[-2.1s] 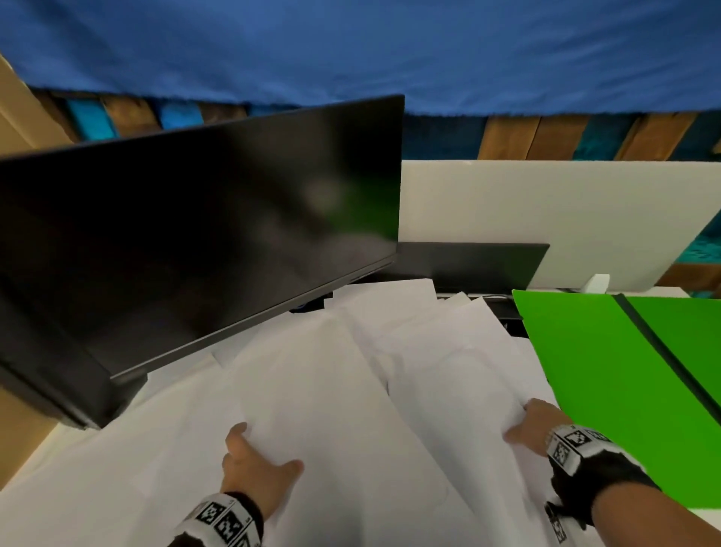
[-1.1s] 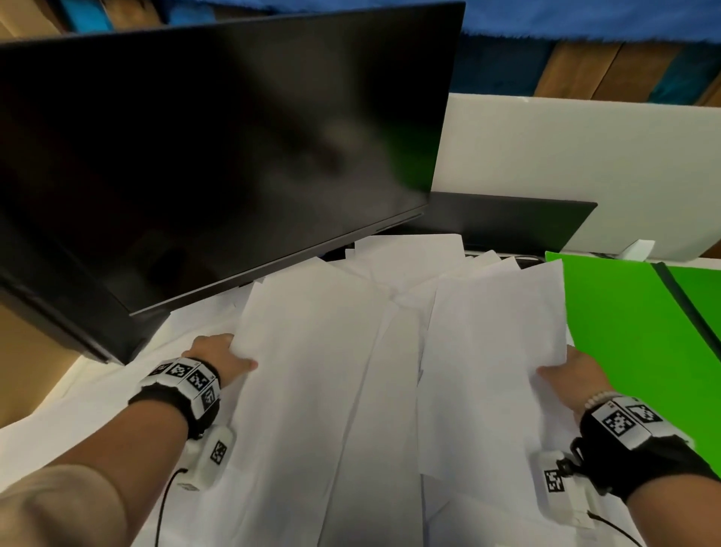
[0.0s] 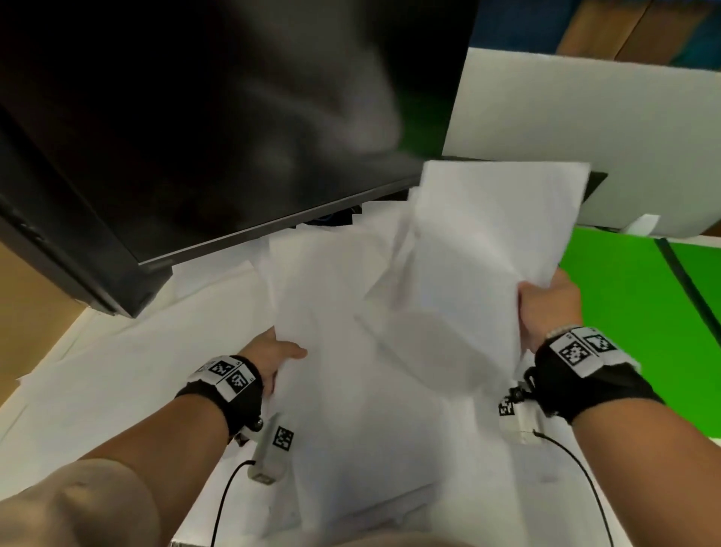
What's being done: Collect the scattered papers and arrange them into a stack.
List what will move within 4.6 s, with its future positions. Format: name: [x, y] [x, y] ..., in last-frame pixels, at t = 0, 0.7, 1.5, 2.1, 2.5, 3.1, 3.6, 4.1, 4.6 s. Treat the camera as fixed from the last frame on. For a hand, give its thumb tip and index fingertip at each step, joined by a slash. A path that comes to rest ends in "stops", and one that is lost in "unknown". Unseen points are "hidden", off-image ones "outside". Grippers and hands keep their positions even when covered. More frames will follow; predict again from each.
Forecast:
stack of white papers: [377, 361] [394, 347] [376, 349] [376, 355] [365, 344] [384, 358] [379, 357] [380, 357] [359, 344]
left hand: [309, 358]/[305, 338] [310, 311]/[281, 326] [321, 355]/[312, 338] [315, 356]/[311, 339] [320, 354]/[310, 341] [330, 333]/[312, 328] [320, 354]/[311, 334] [325, 352]/[314, 332] [300, 331]/[284, 332]
right hand: [522, 282]/[520, 266] [485, 303]/[475, 290] [473, 327]/[483, 331] [461, 367]/[471, 358] [593, 267]/[605, 277] [439, 364]/[441, 357] [465, 337]/[477, 334] [490, 316]/[505, 310] [497, 324]/[522, 320]

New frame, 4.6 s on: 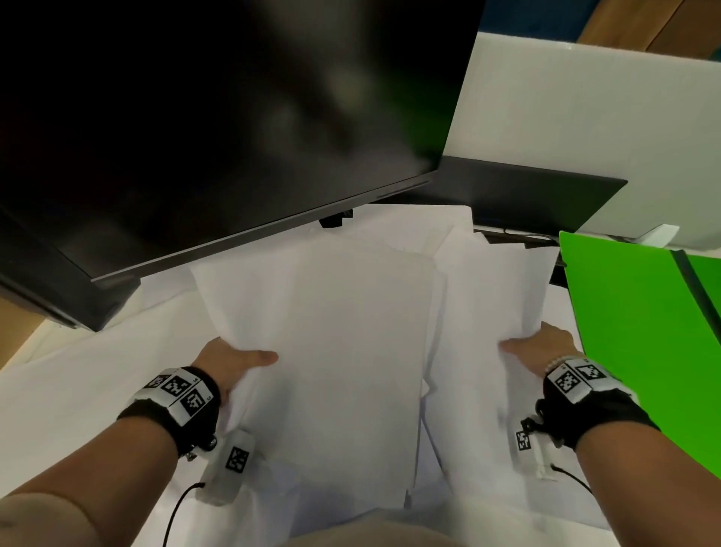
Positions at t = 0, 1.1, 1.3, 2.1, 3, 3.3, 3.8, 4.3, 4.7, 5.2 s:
left hand: [278, 352]/[260, 355] [280, 352]/[262, 347] [278, 358]/[267, 344] [280, 356]/[275, 343] [280, 341]/[265, 348] [281, 342]/[260, 351] [284, 344]/[269, 343] [284, 347]/[274, 338] [284, 347]/[273, 339] [292, 349]/[280, 346]

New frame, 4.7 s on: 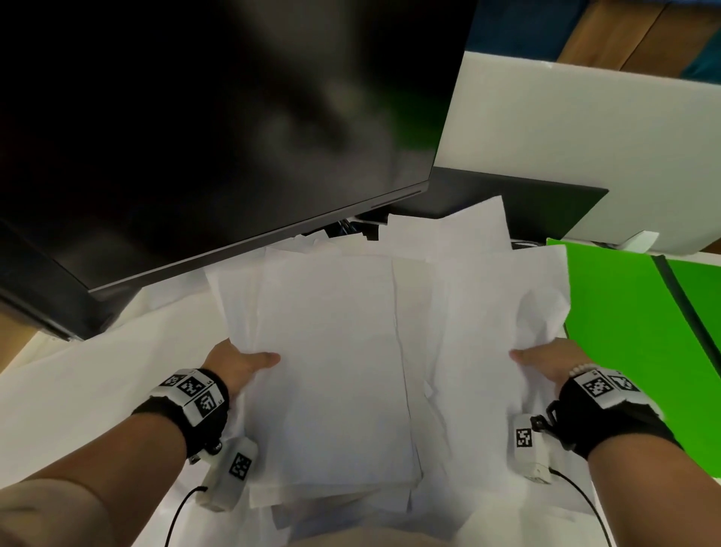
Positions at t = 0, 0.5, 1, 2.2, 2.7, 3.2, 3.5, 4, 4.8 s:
stack of white papers: [338, 367] [344, 376] [359, 382] [394, 380] [395, 374] [407, 377] [431, 344] [450, 379] [446, 389]
left hand: [281, 355]/[270, 348] [289, 358]/[277, 355] [308, 362]/[288, 356] [336, 360]/[327, 342] [353, 361]/[336, 341] [365, 370]/[360, 348] [378, 359]/[374, 326] [287, 335]/[292, 301] [327, 276]/[330, 252]
right hand: [506, 354]/[536, 358] [676, 293]/[707, 306] outside [508, 307]/[495, 312] [476, 288]/[489, 288] [482, 348]/[487, 357] [527, 373]/[498, 352] [503, 384]/[507, 369] [483, 386]/[492, 374]

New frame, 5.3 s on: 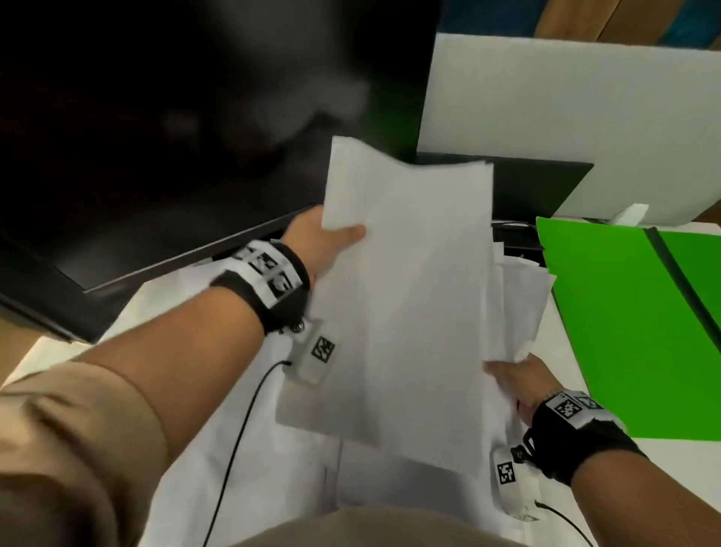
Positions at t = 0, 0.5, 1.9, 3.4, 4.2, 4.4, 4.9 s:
stack of white papers: [422, 338] [420, 361] [395, 361] [354, 366] [372, 359] [380, 364] [390, 365]
left hand: [367, 229]/[359, 215] [359, 314]/[331, 294] [243, 336]/[219, 321] [301, 372]/[298, 359] [310, 350]/[301, 342] [330, 355]/[319, 344] [349, 362]/[324, 358]
right hand: [471, 363]/[482, 357] [473, 372]/[482, 368] [459, 363]/[465, 356] [440, 340]/[451, 339] [461, 377]/[472, 379] [476, 372]/[477, 376] [451, 386]/[457, 369]

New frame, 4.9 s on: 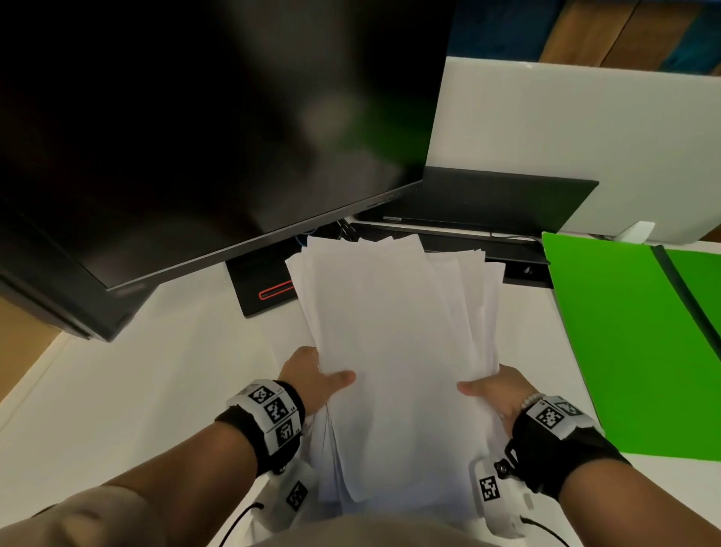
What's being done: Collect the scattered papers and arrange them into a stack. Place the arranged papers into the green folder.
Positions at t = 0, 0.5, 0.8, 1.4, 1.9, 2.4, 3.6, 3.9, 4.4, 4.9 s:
stack of white papers: [394, 372] [429, 368] [430, 372] [455, 347] [446, 393] [441, 377] [502, 255] [506, 249] [495, 274] [460, 280]
left hand: [354, 367]/[330, 364] [343, 359]/[325, 332] [354, 353]/[346, 328] [383, 357]/[370, 343] [396, 383]/[365, 385] [397, 378]/[361, 349] [396, 321]/[378, 250] [408, 258]/[403, 215] [393, 294]/[382, 252] [370, 301]/[366, 248]
right hand: [455, 396]/[460, 379] [482, 418]/[491, 406] [474, 390]/[485, 394] [518, 390]/[523, 392] [499, 420]/[507, 409] [502, 404]/[509, 397] [608, 336]/[567, 282] [576, 278]/[608, 257] [580, 329]/[597, 298] [628, 279]/[657, 264]

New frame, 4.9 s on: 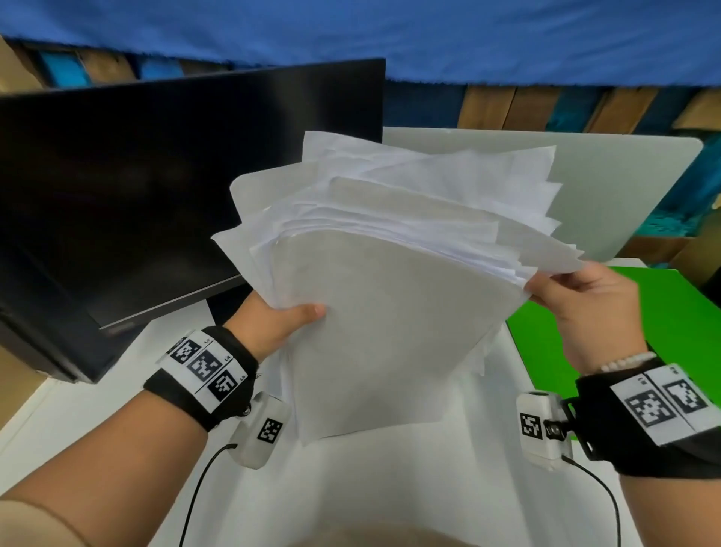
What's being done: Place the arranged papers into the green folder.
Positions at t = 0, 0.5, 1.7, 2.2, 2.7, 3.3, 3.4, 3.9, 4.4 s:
stack of white papers: [394, 288] [402, 288] [421, 234] [416, 287] [410, 269] [389, 285] [387, 284] [393, 288] [409, 264]
left hand: [326, 308]/[323, 270] [333, 295]/[320, 260] [338, 281]/[323, 257] [340, 290]/[333, 244] [333, 258]/[342, 238] [321, 268]/[324, 239] [323, 269]/[324, 242] [335, 271]/[335, 237] [371, 234]/[343, 170]
right hand: [519, 278]/[524, 262] [472, 342]/[467, 287] [484, 286]/[500, 275] [491, 313]/[493, 272] [463, 298]/[470, 270] [512, 254]/[511, 259] [512, 239]/[514, 234] [449, 310]/[447, 263] [460, 261]/[470, 238]

